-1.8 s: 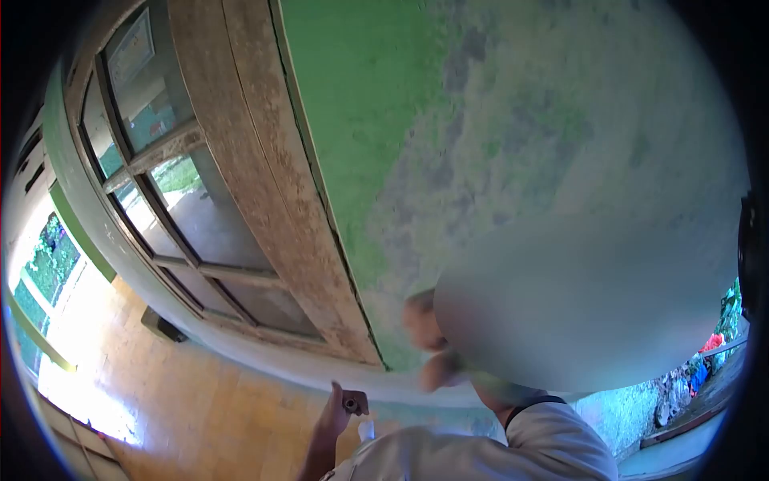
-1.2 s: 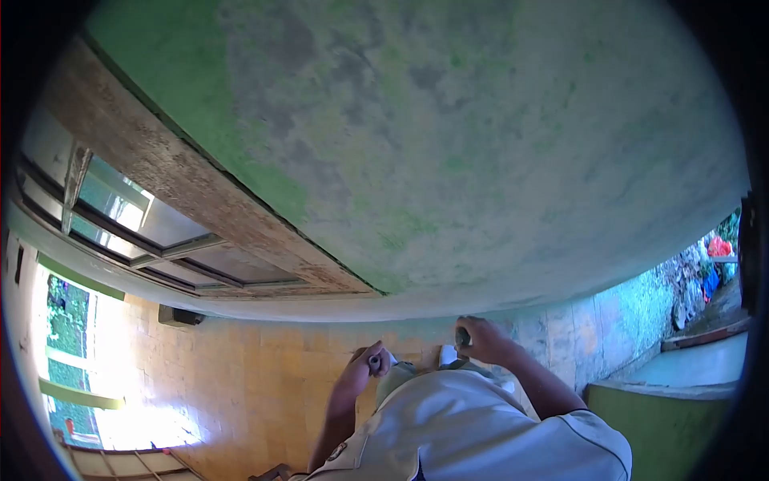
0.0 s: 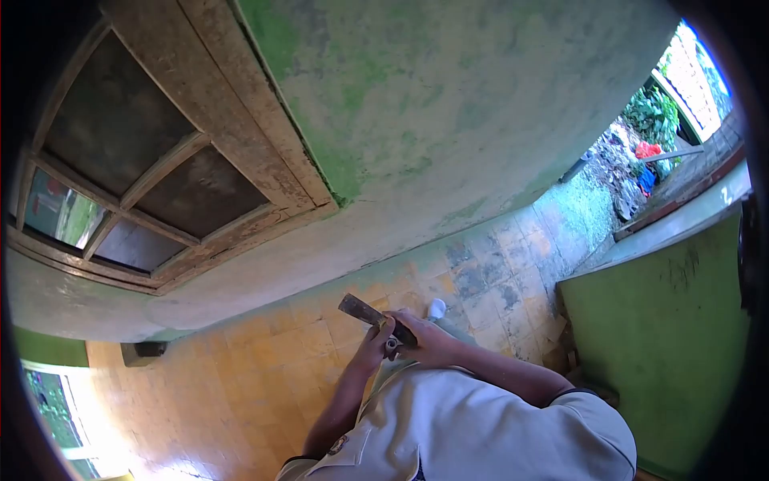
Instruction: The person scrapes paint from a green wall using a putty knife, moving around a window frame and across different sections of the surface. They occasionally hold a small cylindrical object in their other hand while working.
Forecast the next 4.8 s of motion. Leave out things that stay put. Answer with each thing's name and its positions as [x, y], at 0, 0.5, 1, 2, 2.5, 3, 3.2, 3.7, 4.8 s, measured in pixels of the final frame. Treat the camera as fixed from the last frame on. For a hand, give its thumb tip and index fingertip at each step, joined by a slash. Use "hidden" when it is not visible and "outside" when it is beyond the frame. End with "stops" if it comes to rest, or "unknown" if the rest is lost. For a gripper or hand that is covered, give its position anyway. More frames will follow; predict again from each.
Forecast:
putty knife with green handle: [382, 322] [443, 332] [473, 342] [439, 254] [403, 161] [401, 153] [419, 160] [505, 182] [551, 155]
small brown cylindrical roll: [392, 346] [452, 347] [545, 341] [561, 254] [541, 219] [547, 192] [547, 186] [544, 191] [550, 146]
left hand: [393, 318]/[406, 313] [448, 324]/[458, 325] [481, 334]/[484, 336] [434, 237]/[445, 251] [409, 156]/[415, 180] [408, 149]/[417, 175] [423, 150]/[436, 176] [502, 162]/[511, 187] [538, 125]/[553, 140]
right hand: [399, 348]/[390, 316] [460, 360]/[461, 344] [555, 337]/[557, 327] [572, 246]/[574, 240] [552, 211]/[553, 204] [556, 185]/[555, 177] [555, 179]/[555, 172] [551, 186]/[550, 179] [563, 175]/[554, 168]

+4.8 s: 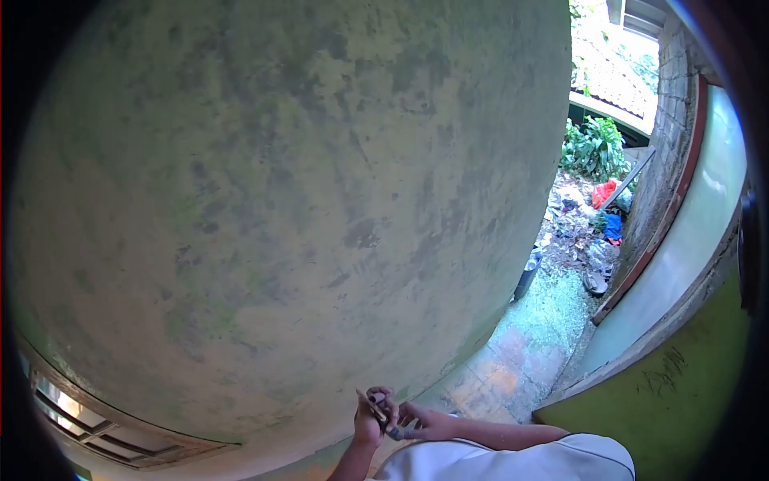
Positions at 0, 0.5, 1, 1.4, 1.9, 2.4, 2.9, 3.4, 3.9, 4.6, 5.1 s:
putty knife with green handle: [382, 416] [380, 398] [402, 355] [333, 400] [306, 460] [274, 479] [266, 475] [259, 467] [244, 457] [193, 474] [176, 459]
small brown cylindrical roll: [382, 403] [354, 423] [328, 439] [330, 453] outside outside outside outside outside outside [201, 477]
left hand: [354, 391]/[387, 392] [356, 389]/[362, 378] [344, 440]/[330, 432] [337, 455]/[336, 448] [297, 480]/outside outside outside [270, 480]/outside outside [201, 478]/outside [207, 477]/[210, 480]
right hand: [401, 435]/[399, 418] [416, 420]/[407, 405] [417, 328]/[395, 324] [338, 396]/[328, 371] [293, 463]/[296, 451] [261, 480]/[266, 472] [256, 475]/[261, 469] [260, 462]/[256, 454] [250, 448]/[248, 443] [195, 478]/[195, 470] [169, 460]/[176, 457]

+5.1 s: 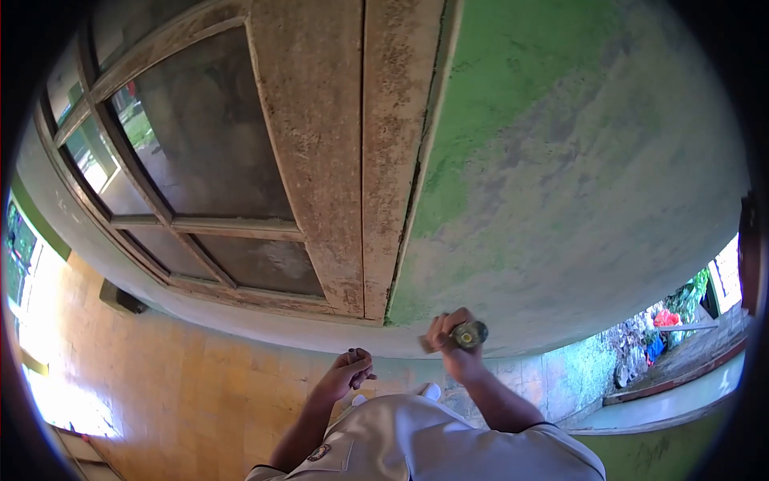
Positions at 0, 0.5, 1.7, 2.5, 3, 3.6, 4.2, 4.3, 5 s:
putty knife with green handle: [457, 338] [620, 277] [628, 286] [631, 301] [427, 330] [499, 356] [453, 370] [456, 369] [477, 382]
small brown cylindrical roll: [353, 356] [355, 362] [358, 362] [358, 370] [348, 376] [363, 372] [392, 388] [395, 390] [415, 412]
left hand: [369, 360]/[368, 365] [347, 344]/[353, 365] [351, 343]/[355, 365] [351, 351]/[355, 373] [339, 352]/[352, 382] [369, 355]/[369, 380] [392, 370]/[394, 384] [396, 375]/[399, 387] [416, 397]/[423, 407]
right hand: [435, 336]/[446, 334] [669, 313]/[648, 292] [658, 330]/[642, 310] [652, 327]/[638, 313] [421, 346]/[432, 338] [485, 392]/[484, 370] [450, 383]/[447, 379] [453, 382]/[451, 377] [473, 379]/[468, 382]

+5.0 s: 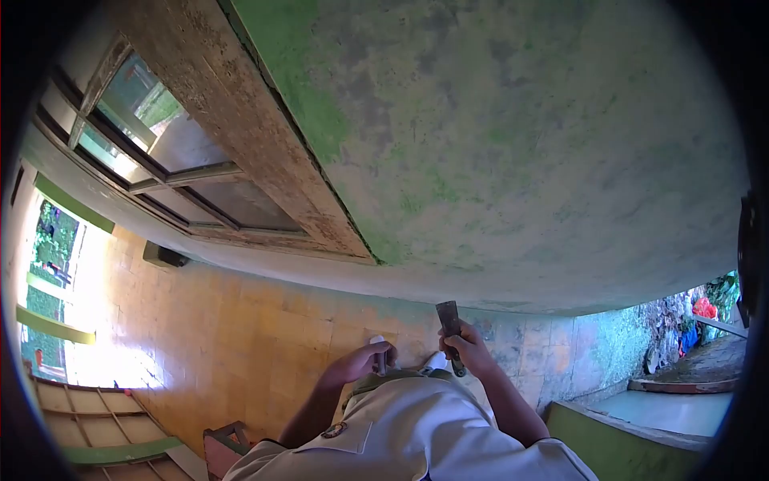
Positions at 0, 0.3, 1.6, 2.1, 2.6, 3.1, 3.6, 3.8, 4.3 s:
putty knife with green handle: [453, 338] [445, 343] [410, 299] [403, 310] [398, 299] [412, 277] [411, 275] [398, 318] [426, 367]
small brown cylindrical roll: [382, 360] [373, 345] [305, 314] [305, 311] [306, 311] [309, 318] [314, 323] [315, 322] [376, 376]
left hand: [385, 342]/[392, 355] [381, 329]/[384, 347] [305, 299]/[311, 315] [307, 296]/[313, 311] [307, 296]/[314, 311] [311, 300]/[318, 316] [320, 306]/[316, 322] [321, 302]/[313, 325] [392, 366]/[382, 381]
right hand: [448, 334]/[442, 337] [442, 330]/[436, 341] [413, 282]/[407, 299] [409, 288]/[403, 305] [408, 272]/[400, 290] [417, 261]/[409, 279] [413, 257]/[405, 275] [397, 299]/[392, 316] [425, 363]/[418, 377]

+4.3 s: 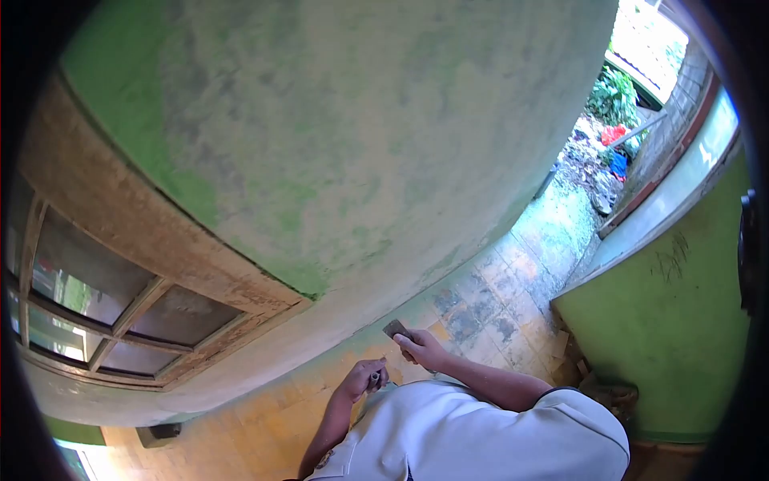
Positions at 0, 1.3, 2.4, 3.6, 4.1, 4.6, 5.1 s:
putty knife with green handle: [404, 338] [516, 298] [499, 193] [499, 188] [496, 205] [489, 188] [490, 166]
small brown cylindrical roll: [375, 378] [405, 292] [416, 241] [412, 233] [405, 239] [403, 254] [392, 262]
left hand: [380, 360]/[382, 378] [406, 271]/[410, 289] [406, 222]/[419, 234] [403, 213]/[416, 225] [396, 218]/[409, 231] [399, 233]/[409, 246] [389, 241]/[400, 255]
right hand: [399, 335]/[405, 351] [507, 289]/[509, 303] [490, 178]/[495, 197] [490, 175]/[495, 193] [486, 186]/[492, 204] [482, 171]/[486, 191] [487, 157]/[489, 178]

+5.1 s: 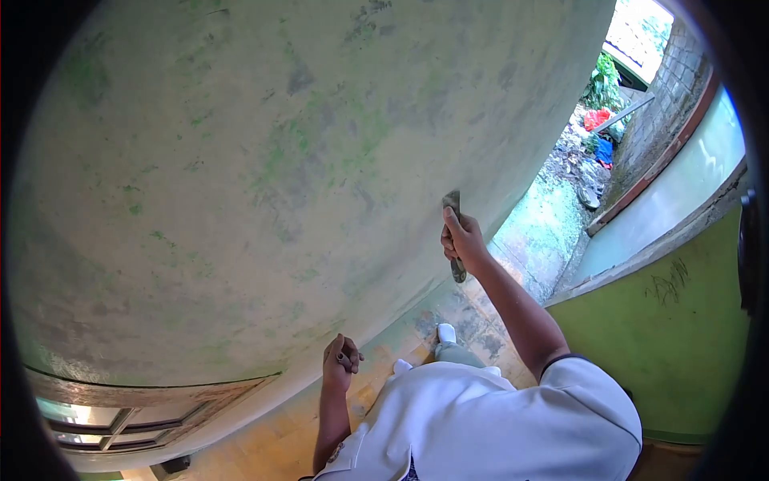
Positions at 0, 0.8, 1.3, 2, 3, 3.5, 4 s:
putty knife with green handle: [454, 234] [457, 282] [455, 283] [454, 247] [449, 247] [395, 270] [359, 370]
small brown cylindrical roll: [342, 360] [343, 366] [330, 377] [351, 370] [351, 368] [377, 378] hidden
left hand: [337, 336]/[350, 349] [338, 341]/[351, 355] [323, 352]/[338, 365] [346, 345]/[358, 359] [343, 344]/[359, 357] [383, 356]/[386, 346] [374, 372]/[378, 369]
right hand: [450, 223]/[453, 250] [451, 248]/[454, 272] [447, 251]/[451, 274] [449, 224]/[449, 251] [442, 224]/[444, 254] [387, 274]/[394, 292] [358, 369]/[358, 366]

